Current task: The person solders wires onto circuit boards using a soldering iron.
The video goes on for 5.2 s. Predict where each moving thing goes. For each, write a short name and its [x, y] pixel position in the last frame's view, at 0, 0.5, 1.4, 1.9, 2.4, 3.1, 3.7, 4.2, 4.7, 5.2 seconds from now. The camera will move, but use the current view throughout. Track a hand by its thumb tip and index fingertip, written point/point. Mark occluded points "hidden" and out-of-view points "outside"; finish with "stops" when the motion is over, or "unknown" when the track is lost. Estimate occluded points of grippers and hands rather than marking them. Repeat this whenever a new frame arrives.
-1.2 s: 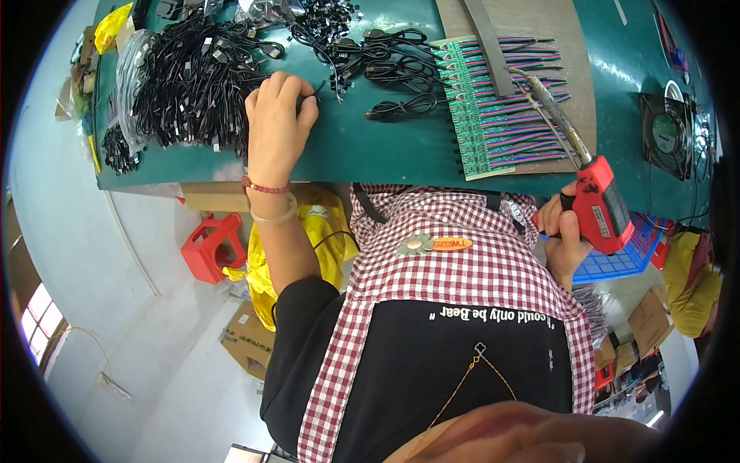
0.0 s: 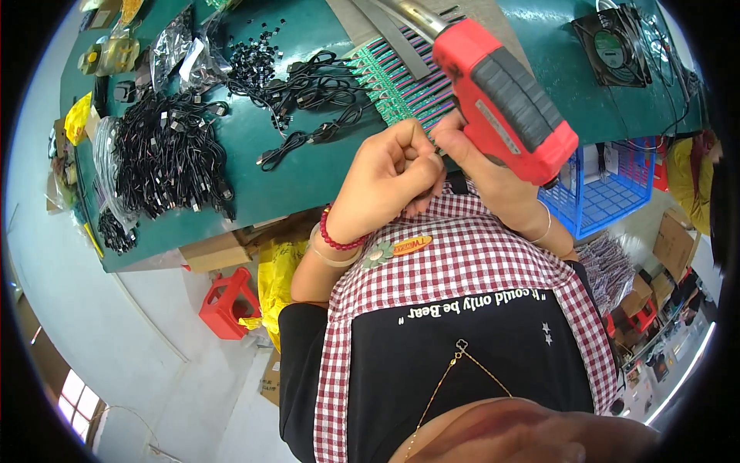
red soldering gun: [497, 93] [520, 74] [505, 80] [557, 141] [532, 158] [538, 169] [535, 171] [535, 174] stops
left hand: [435, 159]/[425, 162] [429, 153]/[420, 159] [433, 153]/[432, 146] [372, 116]/[368, 114] [371, 112]/[370, 108] [370, 111]/[369, 107] [370, 111]/[369, 107] [373, 110]/[371, 107] stops
right hand: [445, 138]/[445, 119] [470, 123]/[476, 78] [473, 134]/[463, 92] [540, 170]/[520, 145] [505, 187]/[504, 167] [506, 200]/[506, 178] [506, 197]/[505, 182] [503, 203]/[502, 187] [501, 205]/[501, 183] [500, 203]/[502, 181]

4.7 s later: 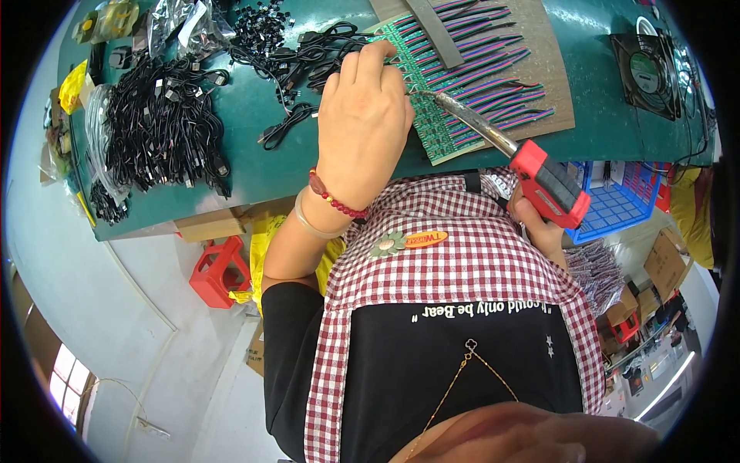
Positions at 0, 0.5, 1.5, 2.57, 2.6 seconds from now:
red soldering gun: [546, 184] [547, 184] [553, 186] [572, 175] [574, 174]
coiled black USB cable: [287, 125] [287, 126] [286, 125] [308, 115] [312, 115]
left hand: [395, 94]/[393, 89] [396, 94]/[395, 89] [396, 91]/[396, 82] [295, 126]/[286, 117] [300, 130]/[291, 122]
right hand: [512, 208]/[516, 185] [512, 206]/[518, 183] [516, 206]/[519, 188] [533, 191]/[536, 167] [534, 190]/[537, 166]

